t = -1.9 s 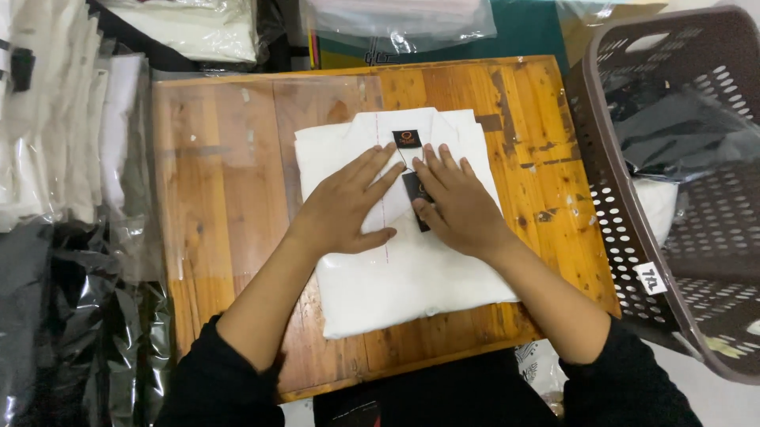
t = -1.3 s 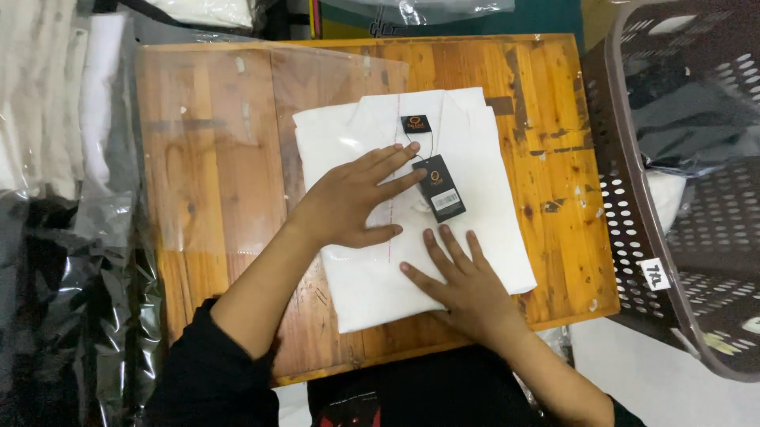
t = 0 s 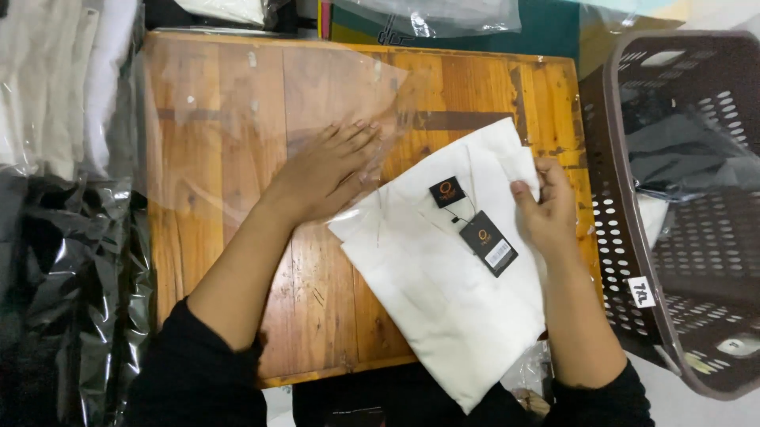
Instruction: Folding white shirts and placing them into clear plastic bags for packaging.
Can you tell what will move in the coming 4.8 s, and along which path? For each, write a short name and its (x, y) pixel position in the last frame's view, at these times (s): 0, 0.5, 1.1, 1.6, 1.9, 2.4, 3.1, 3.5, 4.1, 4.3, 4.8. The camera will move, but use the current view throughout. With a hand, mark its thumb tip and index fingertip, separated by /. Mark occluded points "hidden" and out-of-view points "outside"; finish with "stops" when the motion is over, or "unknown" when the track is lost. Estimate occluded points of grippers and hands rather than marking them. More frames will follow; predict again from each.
folded white shirt with black tag: (451, 255) (485, 240) (467, 273) (462, 274) (453, 278) (450, 272) (462, 234) (461, 222) (470, 221) (471, 222) (464, 221)
clear plastic bag: (273, 136) (277, 136) (284, 145) (282, 137) (292, 137) (337, 137) (344, 127) (345, 122) stops
left hand: (370, 177)/(385, 141) (368, 181)/(390, 143) (381, 184)/(391, 155) (388, 174)/(394, 163) (395, 173)/(407, 159) (404, 195)/(419, 175) (348, 225)/(366, 190) (348, 245)/(336, 227) (337, 224)/(326, 228) (338, 226)/(327, 227) (324, 231)/(321, 238)
right hand: (514, 180)/(525, 163) (538, 166)/(548, 156) (495, 190)/(488, 168) (476, 185)/(469, 158) (453, 190)/(450, 149) (439, 171)/(461, 135) (451, 206)/(459, 184) (380, 280)/(370, 255) (404, 258)/(393, 233) (406, 255)/(394, 231) (374, 270)/(358, 235)

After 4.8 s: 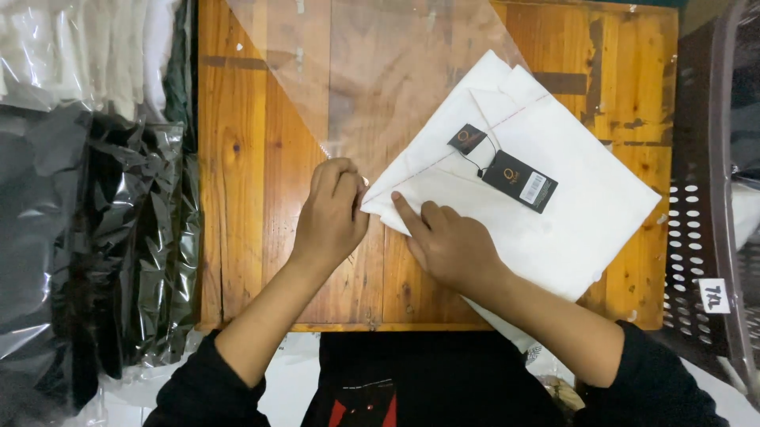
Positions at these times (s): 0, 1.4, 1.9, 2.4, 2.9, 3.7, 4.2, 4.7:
folded white shirt with black tag: (511, 192) (493, 190) (490, 192) (482, 186) (469, 181) (445, 183) (441, 220) (440, 217)
clear plastic bag: (392, 74) (400, 76) (399, 78) (401, 80) (391, 74) (394, 60) (440, 76) (440, 87)
left hand: (360, 190)/(357, 197) (346, 189)/(343, 204) (347, 190)/(344, 201) (343, 183)/(342, 196) (340, 184)/(340, 196) (355, 192)/(320, 143) (324, 137)/(313, 114) (342, 141)/(338, 139)
right hand: (408, 235)/(394, 197) (378, 216)/(364, 178) (367, 212)/(364, 168) (374, 229)/(360, 178) (356, 212)/(341, 157) (537, 160)/(552, 124) (550, 169)/(551, 155) (542, 149)/(543, 129)

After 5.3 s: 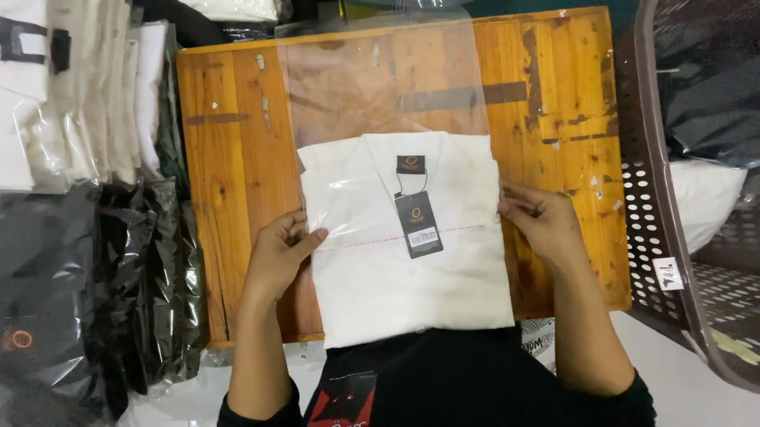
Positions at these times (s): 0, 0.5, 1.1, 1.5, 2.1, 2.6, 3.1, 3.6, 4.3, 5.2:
folded white shirt with black tag: (406, 237) (405, 226) (394, 228) (394, 230) (399, 227) (393, 232) (388, 218) (368, 173) (359, 121) (364, 138)
clear plastic bag: (389, 133) (383, 123) (380, 144) (372, 133) (378, 120) (381, 113) (377, 118) (368, 126) (367, 112) (369, 143)
left hand: (327, 232)/(322, 214) (328, 255)/(309, 242) (383, 324)/(351, 273) (355, 314)/(353, 261) (372, 276)/(369, 234) (358, 269)/(355, 240) (406, 253)/(393, 222) (416, 246)/(391, 218) (418, 247)/(386, 212) (418, 275)/(390, 244)
right hand: (497, 207)/(500, 181) (502, 230)/(519, 205) (431, 347)/(458, 266) (448, 294)/(433, 271) (456, 310)/(425, 280) (450, 299)/(418, 276) (442, 273)/(417, 255) (415, 229)/(394, 207) (402, 202)/(384, 155) (374, 236)/(364, 192)

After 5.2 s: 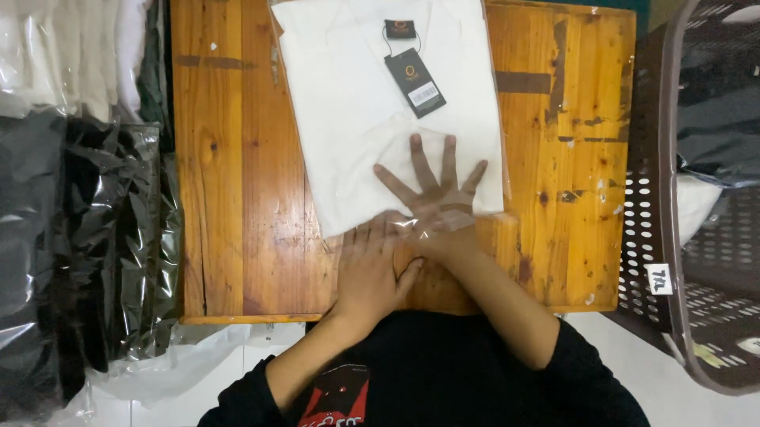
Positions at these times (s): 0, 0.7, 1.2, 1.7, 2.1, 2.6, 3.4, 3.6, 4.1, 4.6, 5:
folded white shirt with black tag: (392, 109) (399, 128) (392, 137) (397, 137) (396, 132) (401, 132) (397, 128) (398, 130) (402, 127) (403, 132) (400, 149)
clear plastic bag: (392, 116) (400, 140) (392, 148) (400, 151) (397, 144) (403, 145) (398, 136) (399, 139) (403, 139) (404, 146) (402, 161)
left hand: (423, 263)/(395, 228) (410, 285)/(397, 258) (405, 281)/(385, 248) (365, 351)/(371, 334) (386, 212)/(333, 166) (387, 135)/(343, 86) (386, 112)/(348, 52) (377, 86)/(334, 33) (323, 68)/(283, 15) (342, 181)/(316, 143) (344, 161)/(286, 106)
right hand: (381, 218)/(375, 170) (391, 250)/(370, 209) (376, 243)/(354, 210) (411, 331)/(398, 288) (447, 176)/(464, 127) (449, 106)/(469, 54) (415, 83)/(420, 36) (430, 59)/(434, 22) (499, 43)/(503, 3) (381, 304)/(385, 219) (417, 259)/(434, 214)

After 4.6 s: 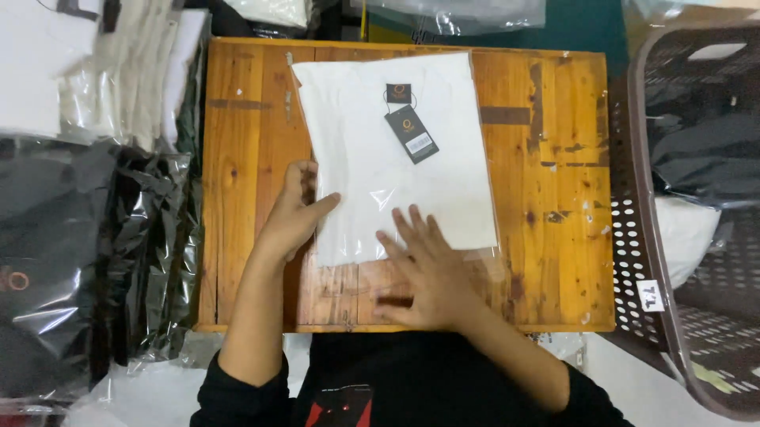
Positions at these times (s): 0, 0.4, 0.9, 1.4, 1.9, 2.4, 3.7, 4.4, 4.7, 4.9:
folded white shirt with black tag: (395, 158) (388, 169) (359, 199) (420, 145) (416, 132) (419, 131) (428, 149) (430, 142) (438, 133) (438, 128)
clear plastic bag: (397, 170) (389, 180) (363, 213) (431, 158) (423, 145) (427, 143) (431, 164) (433, 156) (443, 145) (443, 141)
left hand: (340, 200)/(320, 168) (339, 178)/(293, 134) (279, 169)/(301, 149) (427, 144)/(426, 103) (440, 238)/(441, 192) (441, 238)/(443, 191) (375, 280)/(385, 250) (393, 274)/(398, 242) (413, 305)/(417, 268) (407, 307)/(412, 275)
right hand: (374, 312)/(377, 232) (403, 266)/(417, 225) (417, 278)/(417, 252) (490, 232)/(549, 219) (507, 189)/(529, 163) (510, 189)/(539, 162) (477, 283)/(511, 248) (500, 227)/(511, 195) (472, 253)/(472, 234) (412, 298)/(406, 281)

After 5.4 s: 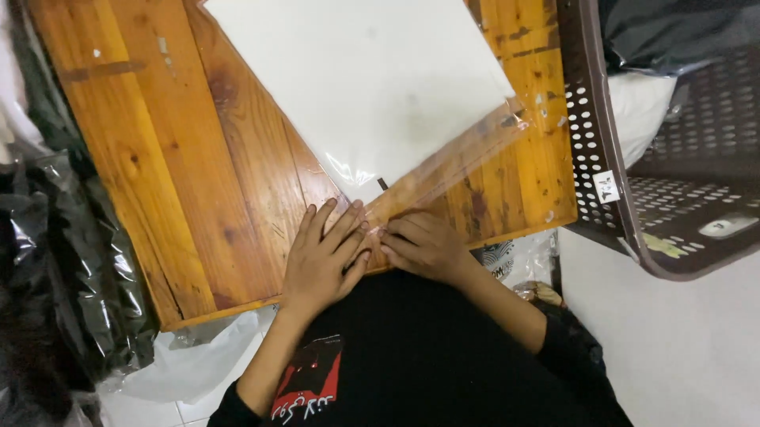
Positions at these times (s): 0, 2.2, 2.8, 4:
folded white shirt with black tag: (362, 59) (345, 104) (345, 104) (351, 119)
clear plastic bag: (372, 74) (346, 118) (347, 119) (354, 134)
left hand: (369, 251)/(368, 226) (237, 232)/(237, 235) (245, 225)/(227, 217) (275, 264)/(274, 231)
right hand: (381, 248)/(377, 233) (600, 207)/(631, 193) (447, 206)/(439, 210) (448, 221)/(450, 221)

